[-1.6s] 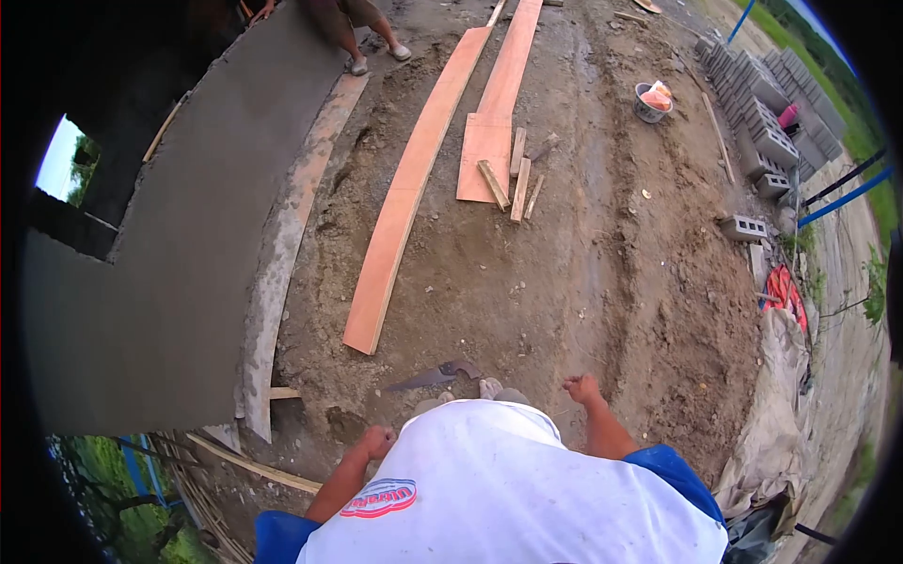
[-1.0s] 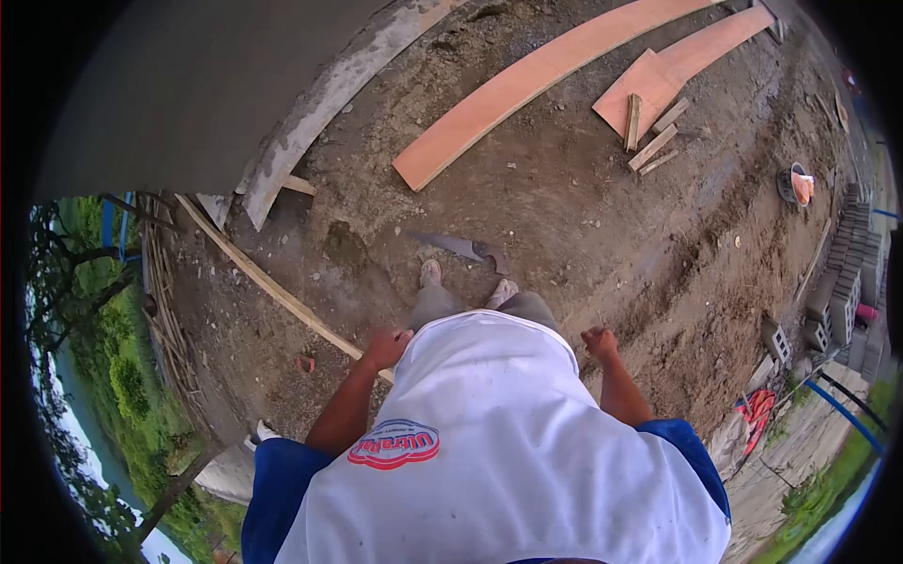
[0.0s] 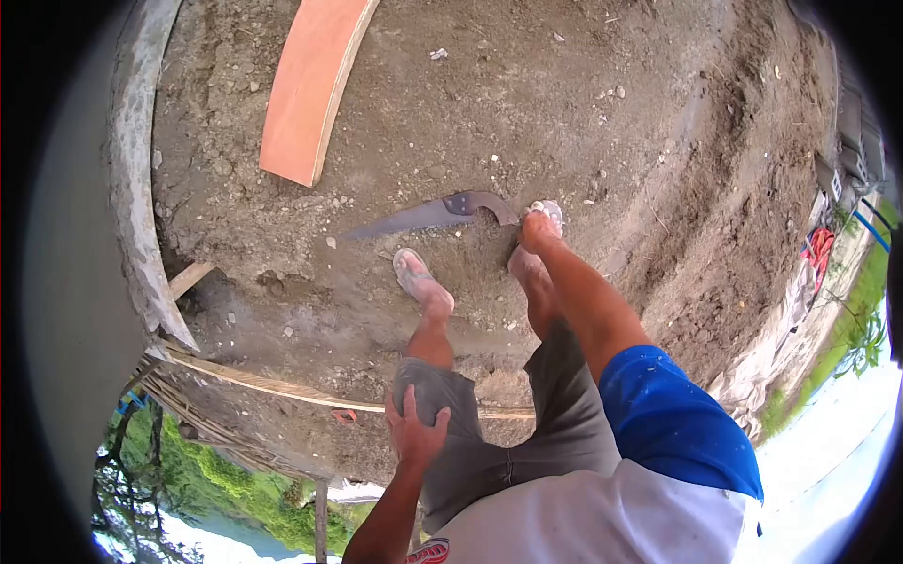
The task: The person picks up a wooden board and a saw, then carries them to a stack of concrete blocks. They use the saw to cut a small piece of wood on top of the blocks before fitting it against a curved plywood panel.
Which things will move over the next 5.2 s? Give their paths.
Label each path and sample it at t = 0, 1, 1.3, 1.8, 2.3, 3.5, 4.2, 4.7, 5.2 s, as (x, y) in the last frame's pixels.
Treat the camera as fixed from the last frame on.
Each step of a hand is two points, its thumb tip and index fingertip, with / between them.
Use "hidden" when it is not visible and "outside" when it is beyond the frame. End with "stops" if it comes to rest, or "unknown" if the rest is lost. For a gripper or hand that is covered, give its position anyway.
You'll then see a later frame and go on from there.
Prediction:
hand saw: (440, 213) (518, 326) hidden hidden hidden hidden hidden hidden hidden
left hand: (446, 413)/(408, 386) (541, 483)/(492, 433) unknown
right hand: (521, 232)/(527, 216) (612, 406)/(595, 408) unknown

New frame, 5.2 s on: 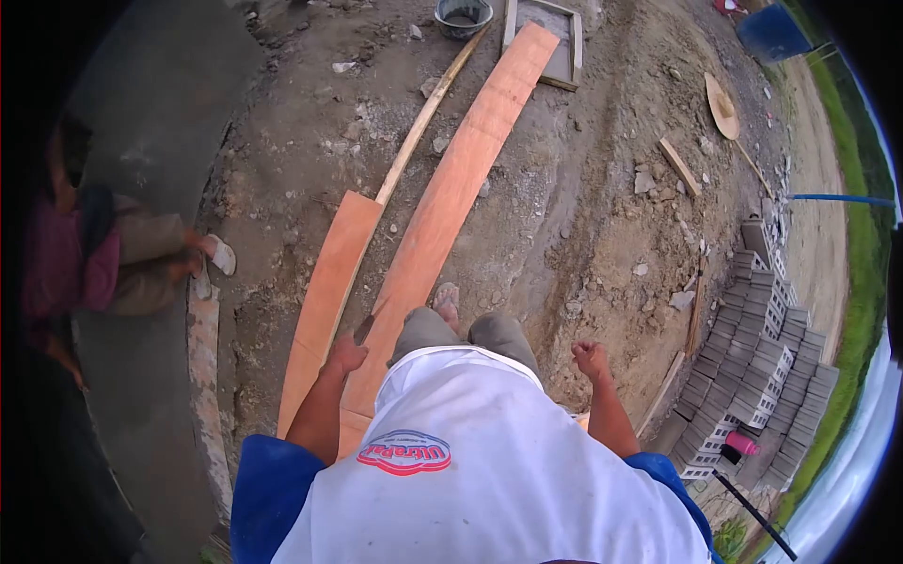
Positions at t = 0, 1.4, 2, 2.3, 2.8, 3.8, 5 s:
hand saw: (367, 324) (472, 285) (453, 323) (463, 316) (504, 427) (472, 533) outside
left hand: (365, 348)/(353, 339) (497, 283)/(490, 292) (471, 307)/(481, 312) (475, 302)/(497, 293) (516, 416)/(527, 407) (482, 533)/(489, 528) outside
right hand: (571, 348)/(571, 352) (491, 117)/(490, 118) (387, 149)/(389, 149) (344, 141)/(346, 141) (328, 304)/(330, 299) (339, 546)/(338, 542) (307, 560)/(307, 556)

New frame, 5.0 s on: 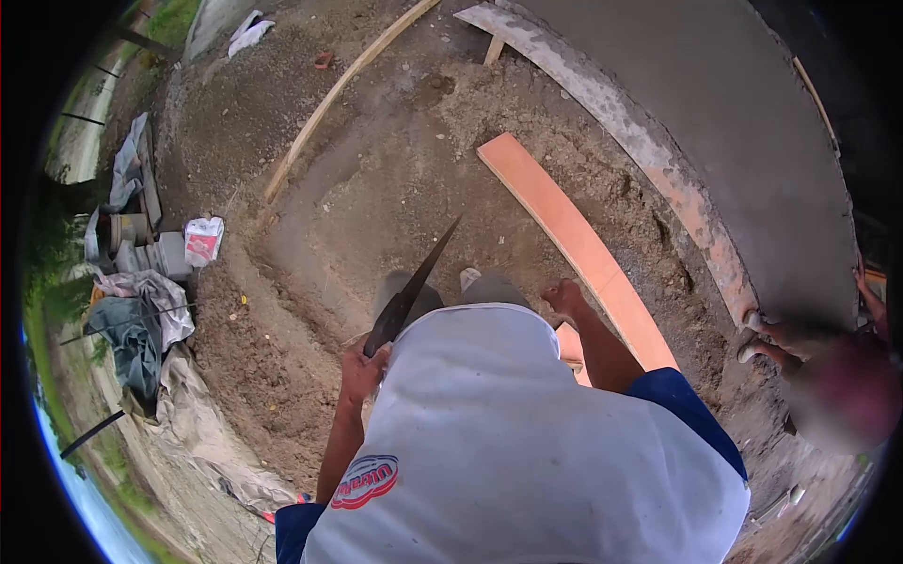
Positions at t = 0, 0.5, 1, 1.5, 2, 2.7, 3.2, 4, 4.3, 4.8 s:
hand saw: (412, 289) (368, 127) (415, 79) (436, 118) (441, 126) stops
left hand: (387, 347)/(387, 340) (339, 148)/(338, 152) (393, 86)/(389, 93) (426, 122)/(426, 124) (425, 126)/(423, 130) stops
right hand: (545, 294)/(548, 293) (496, 299)/(497, 298) (493, 212)/(494, 213) (486, 155)/(484, 159) stops

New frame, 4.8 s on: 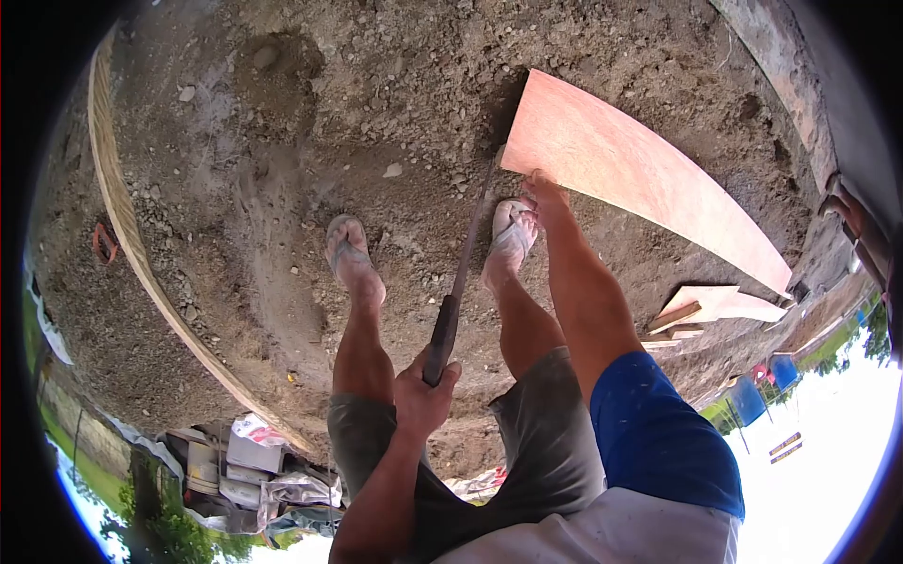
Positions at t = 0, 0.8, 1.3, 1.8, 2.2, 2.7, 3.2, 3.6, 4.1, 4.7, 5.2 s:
hand saw: (459, 282) (476, 286) (461, 304) (461, 293) (457, 295) (456, 292) (457, 293) (458, 291) (442, 369) (361, 554) (633, 536)
left hand: (455, 368)/(444, 356) (479, 378)/(449, 346) (469, 364)/(445, 337) (465, 363)/(447, 336) (463, 362)/(449, 342) (460, 363)/(449, 336) (459, 363)/(448, 335) (462, 362)/(449, 337) (450, 417)/(437, 390) outside outside
right hand: (534, 167)/(525, 177) (534, 171)/(532, 180) (532, 206)/(535, 204) (536, 466)/(553, 428) (525, 458)/(536, 427) (528, 455)/(535, 424) (527, 455)/(537, 424) (528, 455)/(535, 424) (529, 467)/(541, 432) (569, 497)/(575, 475) (582, 486)/(578, 479)

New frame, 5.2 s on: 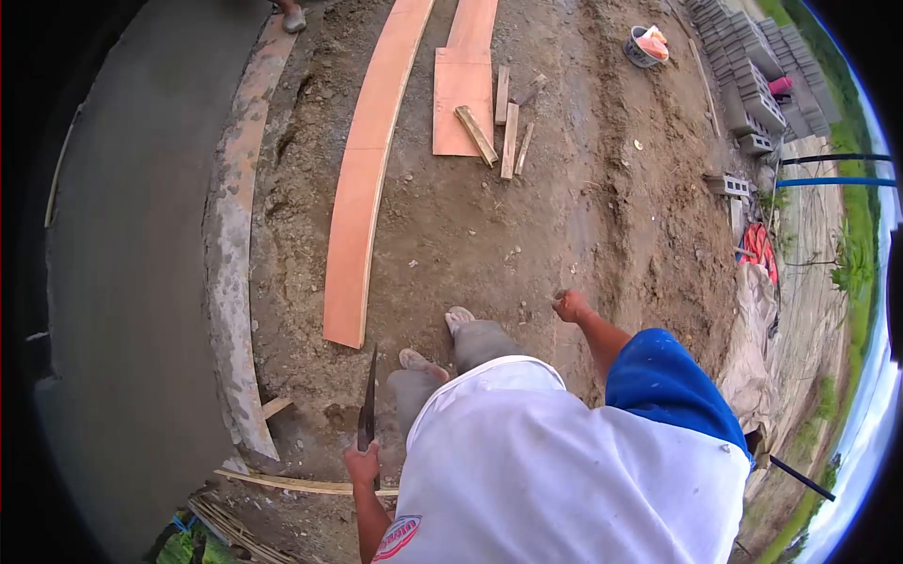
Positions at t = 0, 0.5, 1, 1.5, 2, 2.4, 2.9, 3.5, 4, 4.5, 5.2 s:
hand saw: (368, 402) (371, 255) (419, 244) (444, 235) (380, 185) (374, 246) (326, 373) (328, 341) (330, 359) (332, 406) (325, 372)
short wooden block: (476, 135) (476, 135) (476, 135) (469, 138) (418, 172) (386, 269) (319, 303) (316, 268) (314, 260) (322, 337) (346, 355)
left hand: (374, 444)/(371, 449) (354, 266)/(354, 280) (421, 239)/(420, 246) (453, 239)/(441, 242) (414, 191)/(388, 183) (389, 282)/(364, 269) (347, 417)/(316, 412) (335, 386)/(312, 379) (346, 419)/(324, 407) (348, 437)/(327, 435) (354, 353)/(350, 359)
right hand: (551, 307)/(554, 303) (531, 261)/(536, 255) (498, 163)/(506, 155) (469, 144)/(474, 147) (424, 168)/(418, 176) (406, 272)/(372, 256) (332, 312)/(311, 295) (313, 291)/(293, 285) (303, 279)/(291, 276) (321, 355)/(305, 343) (325, 358)/(322, 349)

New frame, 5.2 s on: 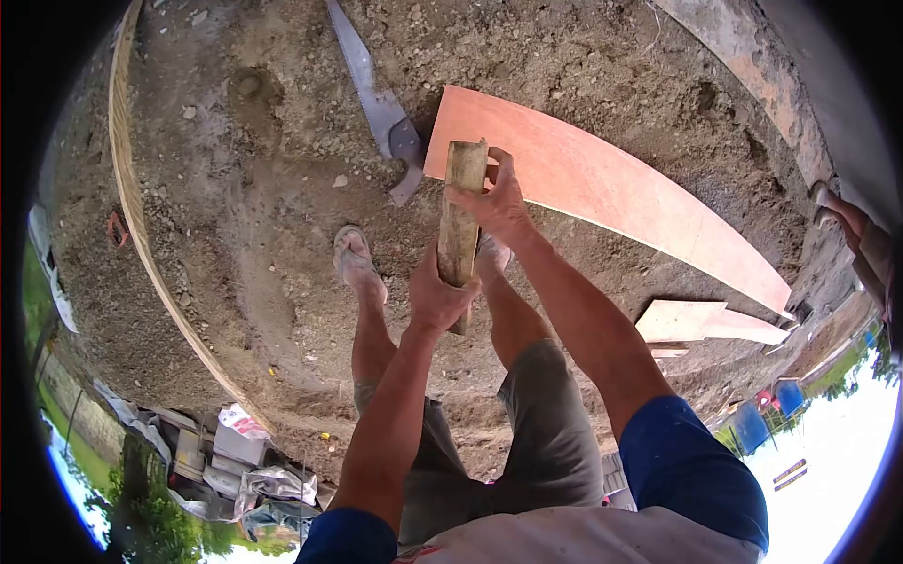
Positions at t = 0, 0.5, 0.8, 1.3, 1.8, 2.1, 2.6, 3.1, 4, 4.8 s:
short wooden block: (460, 233) (407, 211) (400, 188) (372, 216) (389, 215) (417, 204) (427, 195) (426, 194) (424, 200) (431, 204)
long plywood panel: (621, 183) (621, 183) (621, 183) (621, 183) (526, 179) (526, 197) (532, 208) (539, 211) (543, 214) (533, 169)
left hand: (477, 281)/(445, 237) (428, 248)/(405, 232) (402, 219)/(391, 205) (382, 237)/(390, 221) (406, 228)/(391, 216) (402, 201)/(409, 203) (415, 191)/(428, 188) (451, 214)/(432, 186) (450, 223)/(432, 186) (444, 222)/(435, 199)
right hand: (459, 181)/(473, 156) (460, 193)/(465, 193) (493, 185)/(483, 179) (475, 156)/(489, 132) (443, 112)/(452, 103) (443, 135)/(439, 118) (449, 136)/(448, 118) (451, 135)/(451, 120) (455, 136)/(454, 122) (449, 214)/(390, 186)

